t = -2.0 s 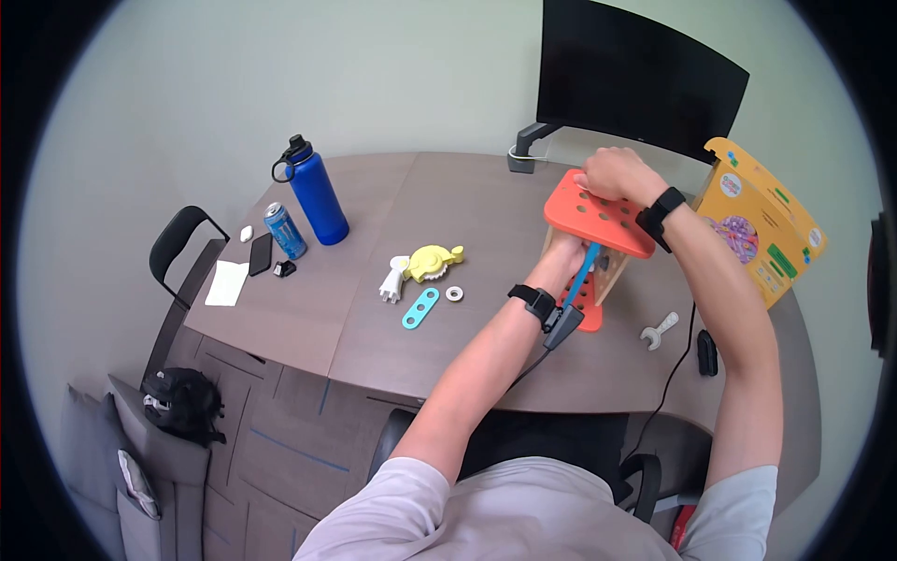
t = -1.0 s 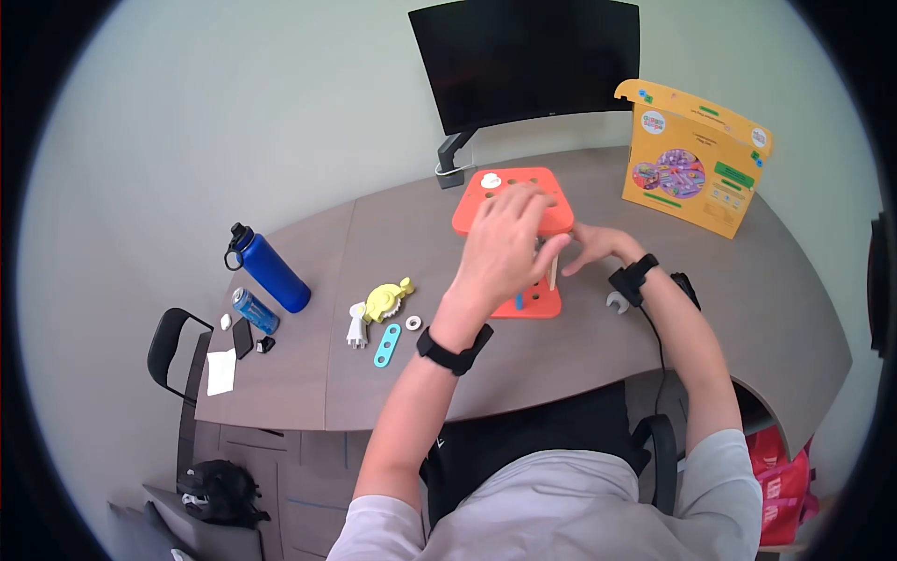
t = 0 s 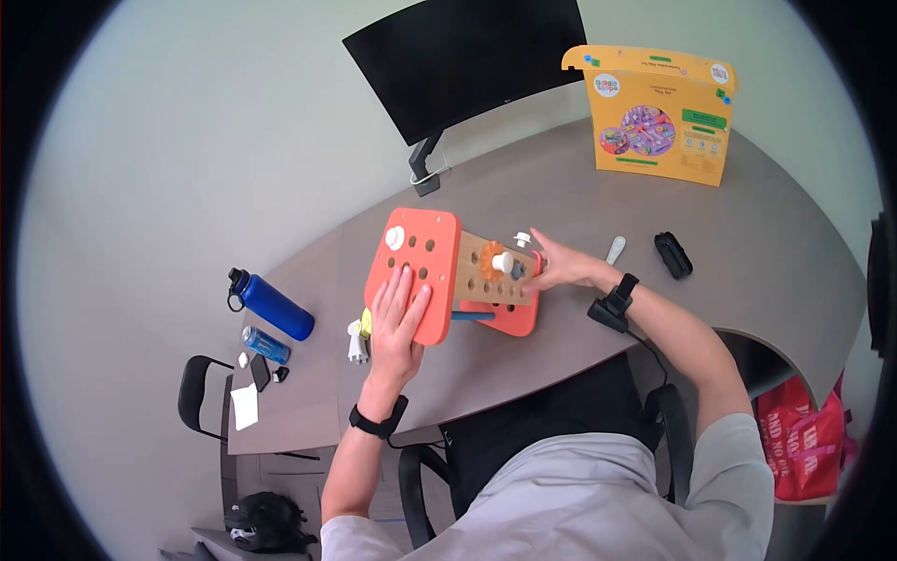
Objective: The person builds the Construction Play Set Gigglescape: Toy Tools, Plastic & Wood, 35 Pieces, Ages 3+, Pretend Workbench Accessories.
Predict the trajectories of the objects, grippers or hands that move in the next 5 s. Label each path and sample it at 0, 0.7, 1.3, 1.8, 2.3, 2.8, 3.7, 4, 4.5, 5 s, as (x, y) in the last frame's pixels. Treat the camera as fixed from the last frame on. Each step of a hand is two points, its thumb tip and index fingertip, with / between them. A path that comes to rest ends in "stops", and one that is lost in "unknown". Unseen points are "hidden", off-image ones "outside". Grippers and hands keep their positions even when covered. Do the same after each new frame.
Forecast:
toy workbench with orange sides: (460, 276) (470, 290) (475, 280) (442, 293) (427, 295) stops
yellow and white toy saw: (362, 331) (362, 331) (362, 331) (362, 331) (372, 319) (338, 274) (387, 254) (379, 249) stops
teal three-hole strip: (381, 355) (381, 355) (381, 355) (381, 355) (381, 355) (381, 355) (381, 355) (381, 355) (376, 308) (432, 282)
left hand: (419, 311)/(427, 279) (431, 369)/(405, 326) (440, 340)/(427, 312) (433, 336)/(422, 315) (367, 345)/(350, 351) (371, 260)/(374, 255) (402, 264)/(395, 250) (385, 349)/(369, 342) (373, 325)/(362, 308) (409, 286)/(417, 271)

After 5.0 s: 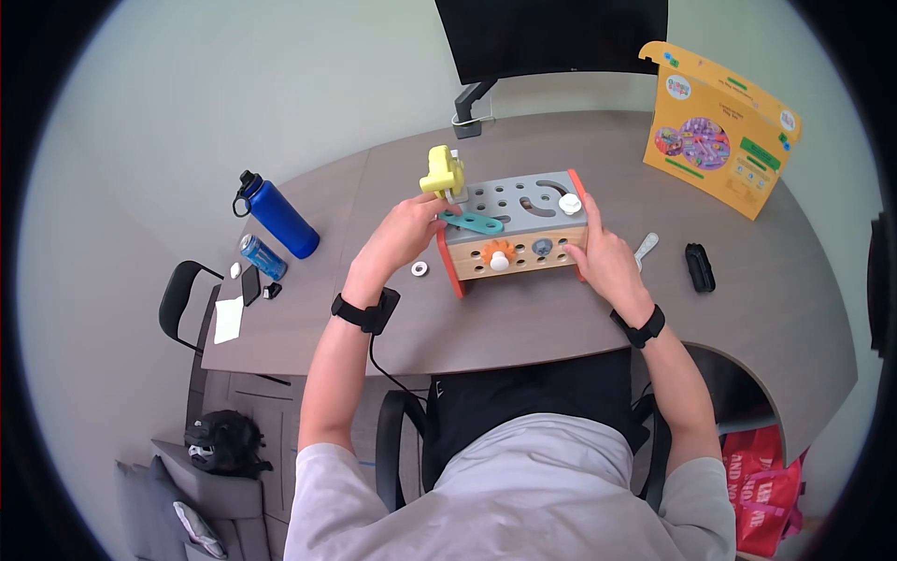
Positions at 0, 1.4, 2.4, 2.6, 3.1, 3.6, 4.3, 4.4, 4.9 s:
teal three-hole strip: (472, 222) (460, 200) stops
white toy nut: (419, 268) (420, 272) (525, 274) (522, 271) (512, 270) (512, 270) (502, 262) (502, 262) (494, 263)
white toy wrench: (643, 250) (643, 250) (643, 250) (643, 250) (631, 276) (536, 274) (528, 254) stops
left hand: (443, 221)/(455, 207) (420, 284)/(420, 263) (518, 282)/(520, 263) (515, 279)/(517, 261) (497, 303)/(506, 264) (499, 295)/(511, 262) (497, 289)/(502, 262) (496, 289)/(501, 263) (482, 288)/(491, 263)
right hand: (569, 243)/(591, 190) (571, 244)/(592, 191) (564, 225)/(587, 172) (584, 215)/(604, 171) (641, 275)/(631, 260) (565, 282)/(560, 273) (529, 279)/(538, 263) (534, 276)/(539, 260) (547, 283)/(538, 257)

